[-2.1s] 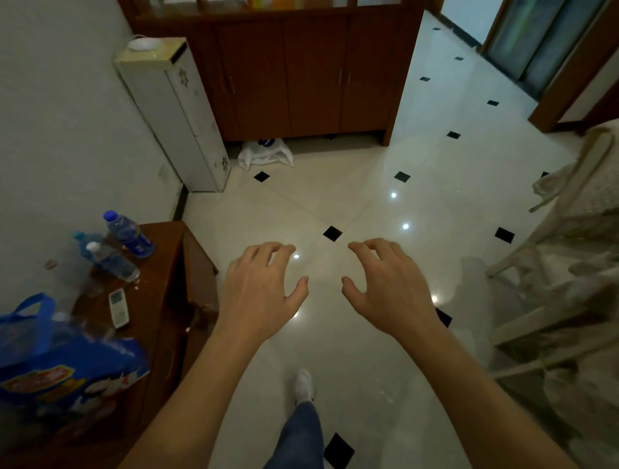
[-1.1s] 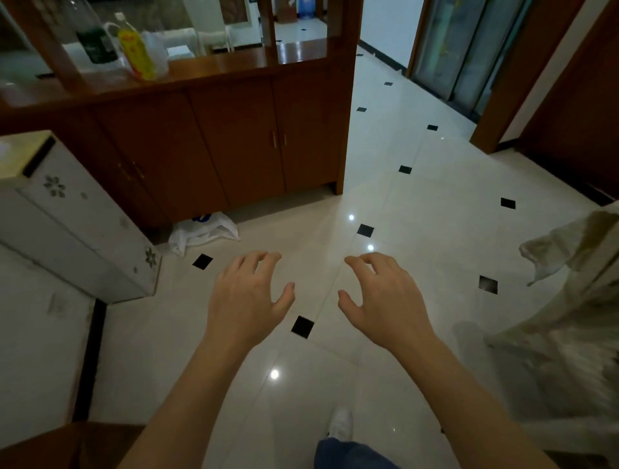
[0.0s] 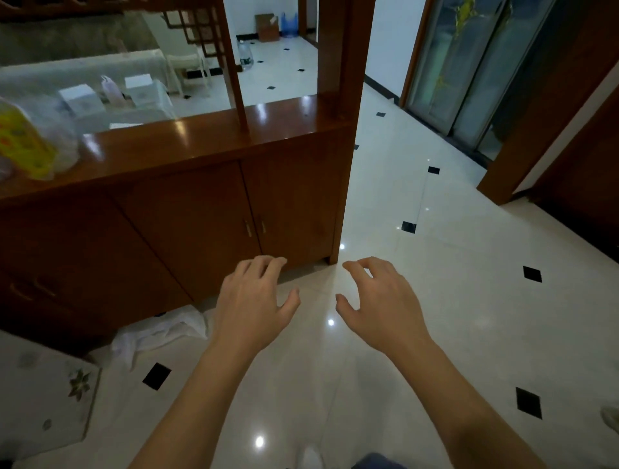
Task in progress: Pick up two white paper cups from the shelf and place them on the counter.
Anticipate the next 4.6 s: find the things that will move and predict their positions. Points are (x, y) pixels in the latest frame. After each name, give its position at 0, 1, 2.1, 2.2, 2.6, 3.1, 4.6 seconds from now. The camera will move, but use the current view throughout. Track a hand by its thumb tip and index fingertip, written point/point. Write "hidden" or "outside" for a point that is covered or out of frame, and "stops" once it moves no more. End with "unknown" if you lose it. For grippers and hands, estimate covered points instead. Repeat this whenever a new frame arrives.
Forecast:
left hand: (295, 288)/(281, 260) (294, 122)/(281, 115) outside outside outside outside outside
right hand: (341, 300)/(351, 271) (313, 125)/(316, 115) outside outside outside outside outside

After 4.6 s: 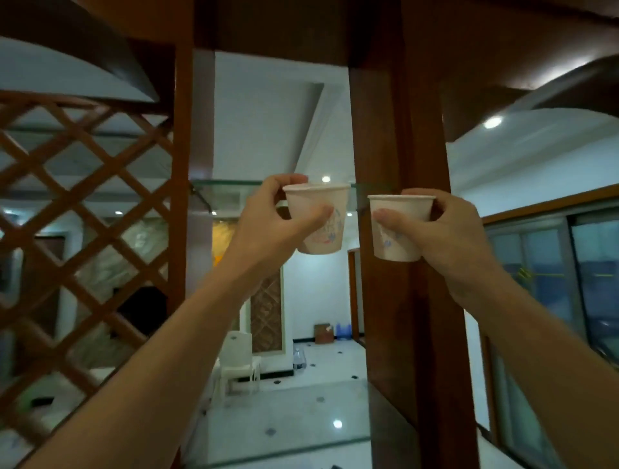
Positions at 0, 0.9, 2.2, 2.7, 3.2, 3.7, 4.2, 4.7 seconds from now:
white paper cup: (317, 218) outside hidden hidden hidden hidden hidden hidden
white paper cup: (399, 227) outside hidden hidden hidden hidden hidden hidden
left hand: (324, 207)/(308, 182) outside unknown
right hand: (388, 215)/(401, 188) outside unknown

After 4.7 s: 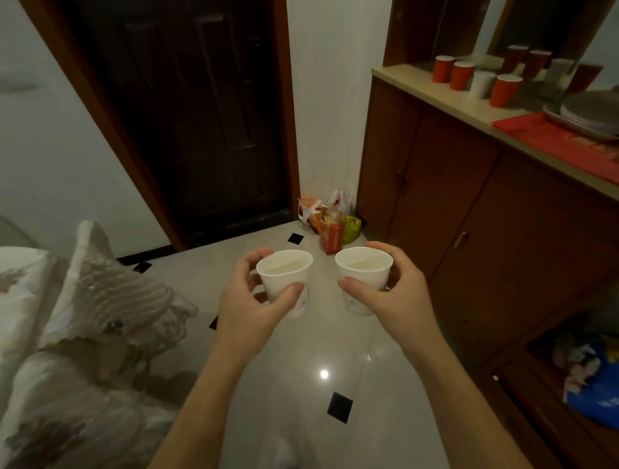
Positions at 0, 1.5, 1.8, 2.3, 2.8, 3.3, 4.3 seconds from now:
white paper cup: (286, 281) (307, 83) (325, 75) (357, 56) (389, 49) (406, 54) (407, 54)
white paper cup: (364, 279) (337, 84) (351, 75) (379, 59) (403, 55) (420, 62) (420, 61)
left hand: (300, 290)/(273, 252) (312, 85)/(304, 77) (328, 79)/(322, 70) (360, 60)/(360, 54) (389, 52)/(395, 46) (407, 61)/(411, 51) (397, 64)/(401, 50)
right hand: (340, 285)/(367, 243) (329, 81)/(342, 75) (344, 73)/(356, 66) (372, 55)/(390, 51) (396, 53)/(413, 48) (412, 61)/(428, 57) (408, 67)/(428, 64)

